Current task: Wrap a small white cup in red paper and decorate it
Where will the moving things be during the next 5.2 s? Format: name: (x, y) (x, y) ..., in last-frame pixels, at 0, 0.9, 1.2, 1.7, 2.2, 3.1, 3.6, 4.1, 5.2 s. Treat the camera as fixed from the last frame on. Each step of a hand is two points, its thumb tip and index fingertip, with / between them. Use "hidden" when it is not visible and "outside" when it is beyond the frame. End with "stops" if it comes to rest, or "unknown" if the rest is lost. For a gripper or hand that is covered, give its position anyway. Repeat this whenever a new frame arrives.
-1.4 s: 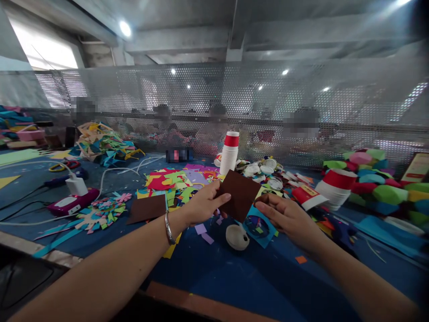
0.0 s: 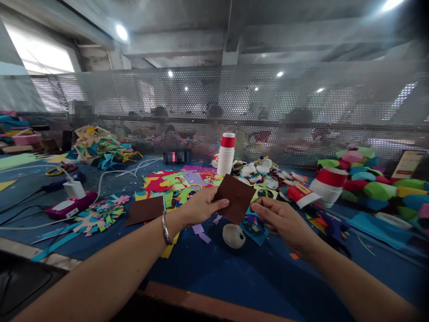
brown paper sheet: (233, 199) (234, 201) (237, 203) (237, 205) (239, 210) (245, 222) (232, 229) (217, 202) hidden
small brown paper piece: hidden hidden hidden hidden hidden hidden (250, 203) hidden (245, 195)
black thread snips: (255, 207) (254, 207) (253, 210) (254, 208) hidden hidden hidden (261, 199) (272, 193)
left hand: (233, 203)/(236, 201) (231, 207)/(228, 209) (232, 209)/(230, 211) (233, 208)/(234, 210) (240, 208)/(243, 212) (245, 217)/(248, 219) (238, 220)/(237, 221) (220, 193)/(218, 189) unknown
right hand: (252, 203)/(254, 214) (248, 204)/(251, 213) (249, 207)/(250, 214) (249, 206)/(242, 209) (245, 211)/(239, 207) (246, 211)/(258, 226) (245, 209)/(247, 219) (252, 201)/(256, 206) (259, 196)/(265, 198)

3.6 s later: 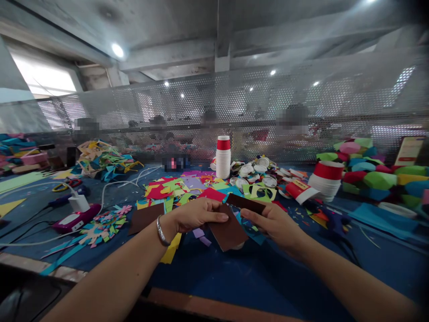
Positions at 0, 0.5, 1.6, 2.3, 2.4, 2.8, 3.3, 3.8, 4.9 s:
brown paper sheet: (227, 229) (212, 204) hidden hidden hidden hidden (168, 213) stops
small brown paper piece: (246, 203) hidden (241, 196) (233, 209) (233, 209) (227, 202) (230, 203) (232, 207) (232, 208)
black thread snips: hidden (258, 198) (268, 192) (253, 199) (253, 199) (252, 200) (245, 204) stops
left hand: (234, 220)/(234, 222) (216, 196)/(215, 192) unknown
right hand: (240, 209)/(244, 219) (247, 201)/(253, 205) (254, 196)/(260, 197) (245, 205)/(250, 206) (245, 205)/(250, 207) (250, 197)/(252, 207) (244, 204)/(244, 211) (243, 206)/(243, 213) (241, 206)/(243, 215)

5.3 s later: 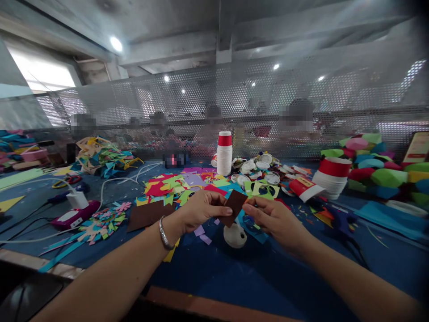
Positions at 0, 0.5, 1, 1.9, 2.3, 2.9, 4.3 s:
small brown paper piece: (233, 207) (235, 208) (223, 199) (232, 202) (232, 201) (231, 201) (234, 206)
left hand: (236, 215)/(231, 211) (237, 217)/(234, 215) (227, 200)/(225, 197) (233, 206)/(228, 187) (234, 207)/(227, 189) (232, 205)/(223, 189) (238, 212)/(227, 193)

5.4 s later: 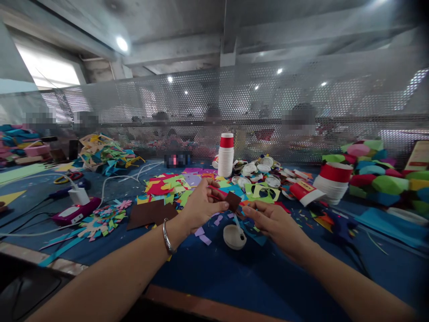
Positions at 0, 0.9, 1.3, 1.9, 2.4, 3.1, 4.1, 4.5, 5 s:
small brown paper piece: (232, 201) (234, 203) (233, 204) (235, 207) (230, 212) (223, 212) (233, 237) (233, 233) (221, 242)
black thread snips: (246, 207) (247, 208) (247, 207) (246, 208) (244, 208) (259, 214) (258, 218) stops
small white cup base: (235, 237) (235, 237) (235, 237) (235, 237) (235, 237) (235, 237) (235, 237) (233, 233) (222, 242)
left hand: (232, 205)/(219, 188) (232, 207)/(218, 188) (231, 208)/(219, 189) (233, 211)/(219, 191) (227, 211)/(221, 192) (221, 212)/(224, 197) (237, 230)/(242, 217) (248, 253)/(239, 219) (222, 263)/(237, 225)
right hand: (242, 206)/(244, 215) (243, 208)/(243, 217) (242, 208)/(247, 219) (242, 208)/(244, 219) (244, 205)/(247, 216) (257, 215)/(264, 216) stops

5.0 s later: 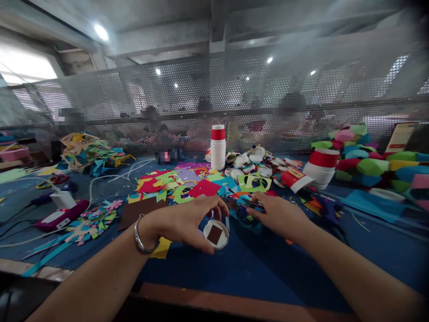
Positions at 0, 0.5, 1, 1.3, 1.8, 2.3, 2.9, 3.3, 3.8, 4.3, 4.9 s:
small brown paper piece: (214, 234) (225, 229) (225, 229) (225, 229) (225, 229) (225, 229) (225, 229) (225, 229) (226, 227) (226, 207) (227, 208)
black thread snips: (251, 207) (250, 206) (252, 205) (252, 207) (252, 207) (251, 207) (252, 207) (249, 207) (237, 221) hidden hidden
small white cup base: (216, 234) (224, 227) stops
small purple paper piece: hidden hidden hidden hidden hidden hidden (211, 201) (213, 200) (212, 206) (220, 200) (226, 205)
left hand: (215, 255)/(229, 217) (209, 214)/(217, 201) (216, 216)/(216, 209) (214, 217)/(213, 207) (211, 217)/(214, 213) (208, 219)/(213, 216) (217, 205)/(220, 205) (216, 195)/(215, 195) (220, 212)/(222, 209) (222, 206)/(223, 196) (228, 204)/(216, 204)
right hand: (249, 208)/(254, 204) (249, 207)/(255, 204) (250, 207)/(256, 204) (249, 207)/(255, 204) (250, 207)/(255, 204) (249, 207)/(255, 203) (253, 207)/(259, 204) (243, 209)/(249, 210) (234, 229)/(230, 223) (234, 217)/(234, 218) (241, 212)/(235, 213)

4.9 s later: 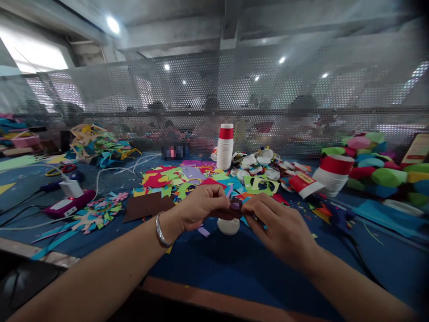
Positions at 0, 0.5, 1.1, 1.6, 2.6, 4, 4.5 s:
small brown paper piece: (235, 208) (237, 207) (242, 204) (236, 201) (238, 205) (235, 199) (234, 197)
blue hot glue gun: (339, 217) (339, 217) (339, 217) (339, 217) (351, 224) (357, 218) (300, 215)
cut red paper cup: (304, 185) (304, 185) (304, 185) (304, 185) (287, 194) (300, 197) (301, 193)
left hand: (237, 204)/(224, 203) (234, 211)/(229, 207) (232, 206)/(233, 202) (237, 206)/(231, 210) (242, 214)/(234, 217) (239, 201)/(236, 209) (239, 201)/(236, 210)
right hand: (249, 214)/(243, 214) (243, 207)/(243, 202) (244, 202)/(244, 198) (251, 205)/(251, 203) (342, 221)/(352, 217) (338, 209)/(348, 209) (282, 221)/(293, 240)

